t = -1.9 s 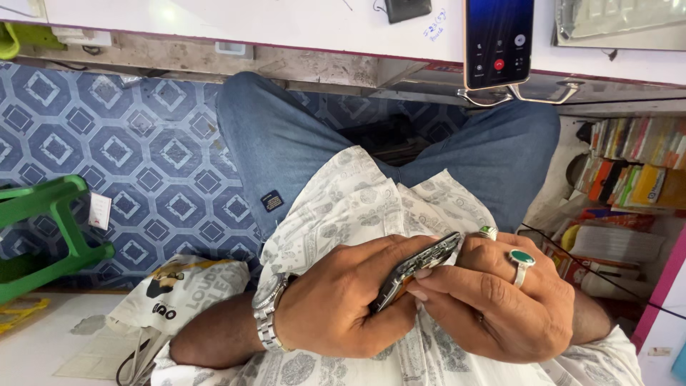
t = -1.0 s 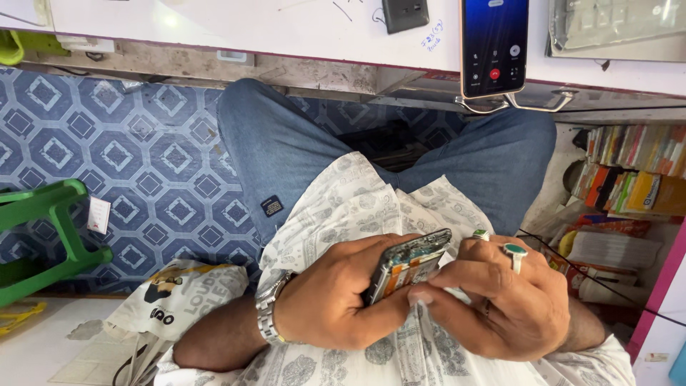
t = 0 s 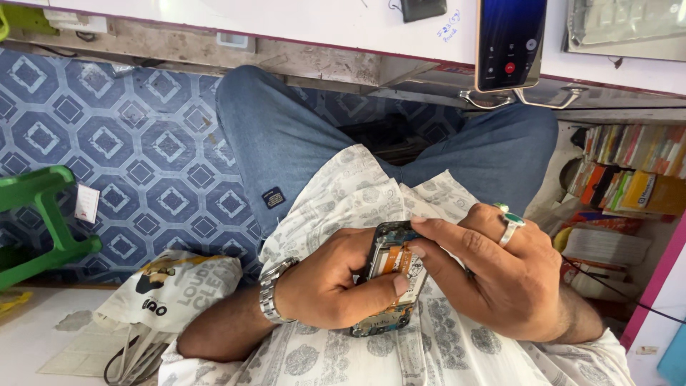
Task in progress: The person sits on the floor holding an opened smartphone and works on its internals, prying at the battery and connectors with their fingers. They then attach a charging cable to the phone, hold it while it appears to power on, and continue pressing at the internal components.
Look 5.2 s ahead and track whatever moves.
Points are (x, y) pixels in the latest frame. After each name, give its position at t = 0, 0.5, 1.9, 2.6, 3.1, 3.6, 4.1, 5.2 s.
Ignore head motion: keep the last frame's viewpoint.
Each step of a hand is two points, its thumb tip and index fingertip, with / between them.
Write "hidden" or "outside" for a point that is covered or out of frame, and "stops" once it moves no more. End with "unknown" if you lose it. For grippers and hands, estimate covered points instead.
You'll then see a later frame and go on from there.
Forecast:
small teal circuit board: (397, 235) hidden hidden (415, 246) (413, 249) (411, 251) (409, 251) (443, 43)
left hand: (400, 284)/(393, 277) (395, 267)/(423, 214) (400, 275)/(426, 225) (399, 265)/(390, 243) (402, 263)/(394, 248) (400, 263)/(389, 251) (398, 262)/(387, 246) (373, 259)/(368, 229)
right hand: (415, 247)/(425, 218) (425, 247)/(438, 240) (429, 255)/(448, 245) (446, 244)/(451, 240) (442, 246)/(449, 242) (433, 249)/(442, 244) (435, 251)/(443, 245) (468, 40)/(475, 50)

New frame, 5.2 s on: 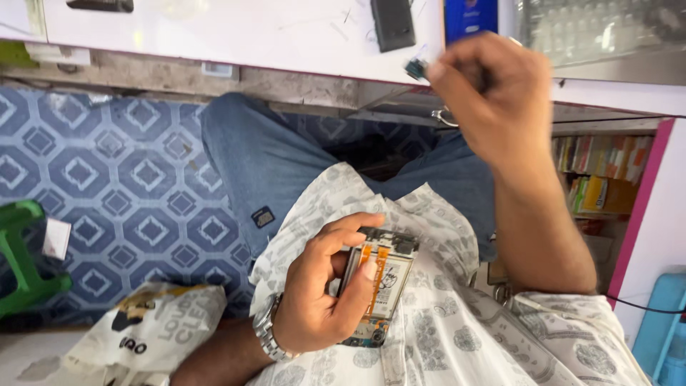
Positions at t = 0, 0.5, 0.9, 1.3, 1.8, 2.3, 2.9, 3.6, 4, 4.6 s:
opened smartphone: (377, 286) (355, 289) (386, 286) (389, 287) (388, 286) (390, 286) (387, 285) (384, 289) stops
small teal circuit board: (417, 69) outside hidden hidden hidden hidden hidden hidden hidden hidden
small teal circuit board: hidden (418, 75) (430, 202) (414, 237) (395, 235) (397, 243) (390, 246) (384, 246) (390, 246) (388, 249)
left hand: (366, 267)/(360, 238) (345, 272)/(334, 233) (377, 268)/(374, 226) (384, 283)/(374, 229) (386, 285)/(373, 240) (392, 285)/(382, 246) (388, 284)/(372, 242) (367, 269)/(364, 223) (374, 262)/(383, 222) (369, 255)/(381, 231)
right hand: (438, 66)/(444, 74) (430, 85)/(416, 57) (446, 209)/(438, 189) (430, 247)/(428, 230) (419, 249)/(415, 230) (421, 248)/(414, 232) (411, 257)/(409, 234) (408, 256)/(402, 237) stops

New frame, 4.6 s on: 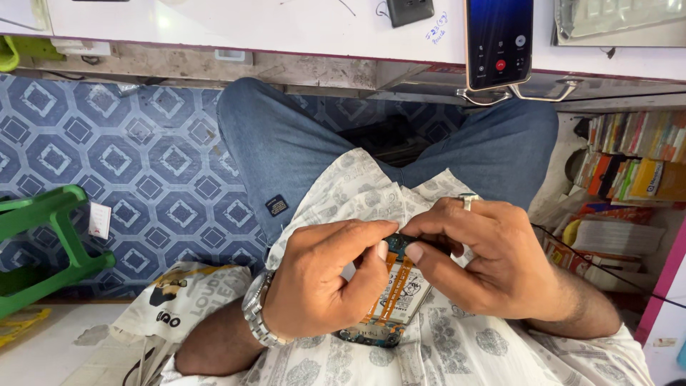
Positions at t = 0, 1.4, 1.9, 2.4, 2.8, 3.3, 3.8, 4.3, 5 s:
opened smartphone: (394, 289) (406, 292) (406, 294) (397, 286) (408, 262) (412, 265) (410, 262) (408, 270) (430, 275)
small teal circuit board: (399, 244) (404, 258) (404, 259) (400, 250) (395, 236) (406, 244) (405, 243) (401, 243) (423, 233)
left hand: (378, 250)/(391, 225) (388, 264)/(401, 231) (390, 265)/(400, 236) (370, 257)/(374, 226) (376, 257)/(375, 211) (393, 254)/(395, 222) (389, 256)/(393, 222) (388, 253)/(392, 220) (365, 261)/(379, 209)
right hand: (420, 252)/(413, 231) (423, 267)/(416, 252) (421, 268)/(417, 254) (422, 274)/(410, 248) (402, 292)/(388, 264) (404, 296)/(401, 280) (406, 290)/(401, 275) (407, 298)/(404, 283) (437, 297)/(417, 276)

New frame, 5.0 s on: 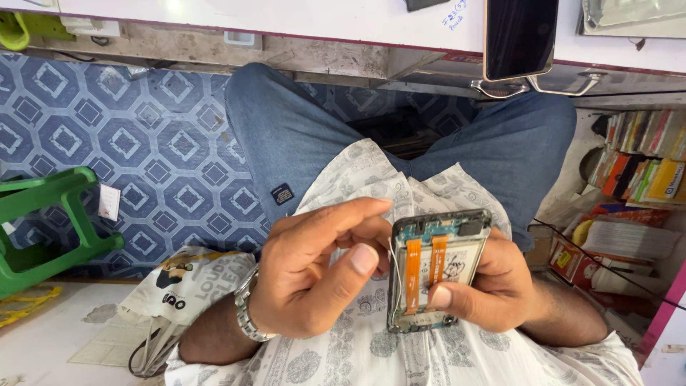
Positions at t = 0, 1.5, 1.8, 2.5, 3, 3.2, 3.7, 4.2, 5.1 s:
opened smartphone: (434, 270) (454, 211) (456, 210) (454, 196) (453, 190) (450, 188) (449, 192) (447, 187) (441, 185)
small teal circuit board: (429, 227) (467, 163) (468, 163) (466, 154) (466, 144) (464, 135) (470, 147) (467, 145) (452, 129)
left hand: (369, 254)/(386, 201) (385, 251)/(391, 203) (384, 245)/(391, 194) (390, 229)/(388, 180) (388, 226)/(385, 181) (386, 226)/(385, 183) (410, 216)/(399, 197) (404, 203)/(398, 195) (399, 195)/(394, 187)
right hand: (441, 293)/(421, 270) (443, 233)/(435, 222) (438, 229)/(432, 219) (435, 216)/(431, 208) (438, 211)/(433, 195) (443, 209)/(435, 189) (439, 214)/(435, 199) (434, 208)/(431, 194) (439, 198)/(430, 179)

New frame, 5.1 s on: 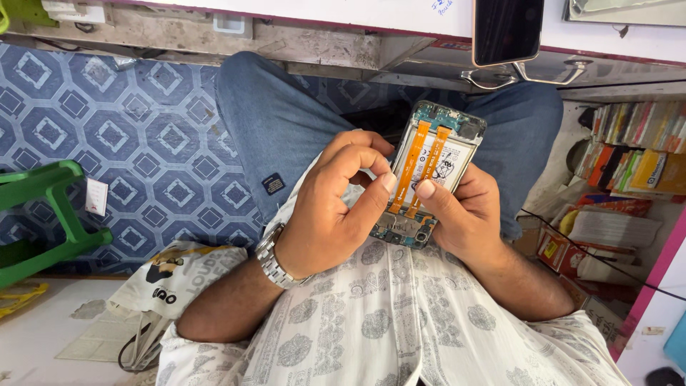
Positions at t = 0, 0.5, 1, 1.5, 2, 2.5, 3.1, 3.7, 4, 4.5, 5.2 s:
opened smartphone: (431, 172) (434, 173) (437, 177) (441, 180) (446, 192) (435, 212) (433, 229) (438, 238) (436, 241) (432, 241) (421, 233)
small teal circuit board: (442, 117) (450, 118) (453, 122) (456, 126) (460, 140) (440, 167) (439, 191) (443, 207) (440, 217) (435, 218) (422, 195)
left hand: (388, 181)/(384, 172) (369, 208)/(375, 173) (372, 210)/(376, 176) (378, 210)/(380, 175) (386, 217)/(391, 180) (383, 210)/(387, 166) (384, 207)/(386, 167) (386, 218)/(387, 182) (385, 219)/(393, 193) (381, 219)/(395, 196) (386, 206)/(394, 180)
right hand: (429, 186)/(420, 167) (433, 190)/(424, 172) (434, 197)/(426, 176) (436, 201)/(428, 181) (440, 213)/(432, 196) (430, 234)/(418, 222) (428, 255)/(417, 235) (429, 267)/(420, 240) (422, 265)/(416, 236) (419, 262)/(411, 225) (441, 249)/(422, 218)

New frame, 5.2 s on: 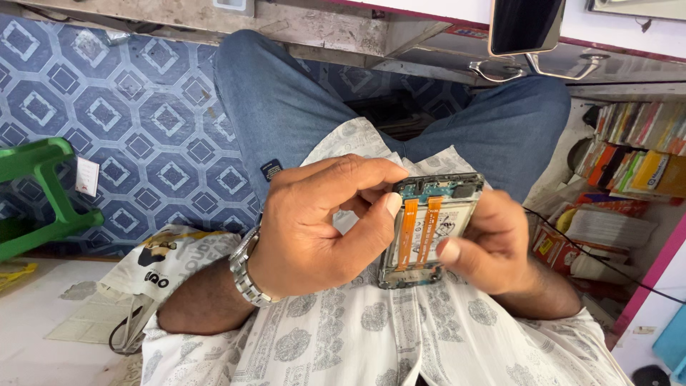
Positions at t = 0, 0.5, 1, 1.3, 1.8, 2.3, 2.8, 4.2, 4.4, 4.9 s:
opened smartphone: (427, 227) (422, 226) (420, 230) (422, 230) (423, 229) (424, 229) (424, 228) (434, 235) (437, 237) (440, 238)
small teal circuit board: (429, 189) (419, 190) (417, 196) (417, 196) (417, 195) (418, 195) (418, 195) (430, 218) (432, 220) (436, 225)
left hand: (393, 199)/(403, 172) (386, 200)/(392, 170) (385, 204)/(400, 179) (387, 205)/(400, 180) (387, 208)/(386, 198) (384, 211)/(387, 198) (383, 211)/(390, 198) (391, 226)/(394, 210) (392, 227)/(392, 217) (391, 232)/(395, 219)
right hand: (445, 244)/(427, 212) (438, 188)/(435, 196) (439, 195)/(438, 203) (441, 196)/(440, 201) (440, 194)/(439, 202) (439, 194)/(438, 201) (442, 193)/(441, 201) (455, 218)/(457, 210) (458, 222)/(461, 212) (458, 232)/(464, 216)

